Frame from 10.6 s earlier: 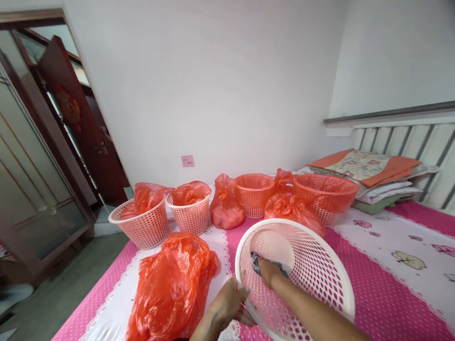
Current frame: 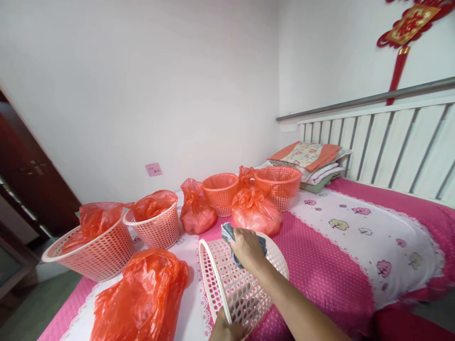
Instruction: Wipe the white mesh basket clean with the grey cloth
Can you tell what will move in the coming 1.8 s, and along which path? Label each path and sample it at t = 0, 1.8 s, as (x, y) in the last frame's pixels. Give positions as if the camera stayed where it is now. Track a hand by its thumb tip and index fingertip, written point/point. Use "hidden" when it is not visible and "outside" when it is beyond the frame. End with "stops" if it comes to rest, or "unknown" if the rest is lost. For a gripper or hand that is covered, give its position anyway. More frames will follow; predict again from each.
grey cloth: (240, 242) (239, 293)
right hand: (230, 237)/(233, 236) (233, 310)/(226, 289)

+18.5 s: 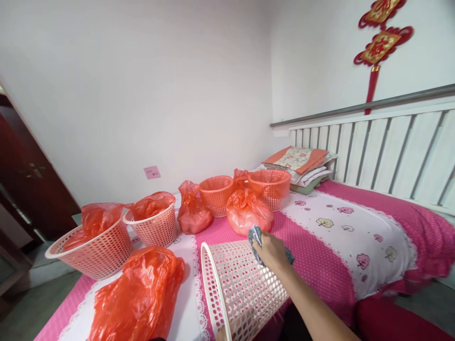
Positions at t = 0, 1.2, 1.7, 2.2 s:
grey cloth: (264, 245) (297, 257) (267, 253) (257, 245)
right hand: (255, 238)/(258, 241) (301, 245)/(295, 249) (264, 246)/(264, 243) (241, 237)/(238, 240)

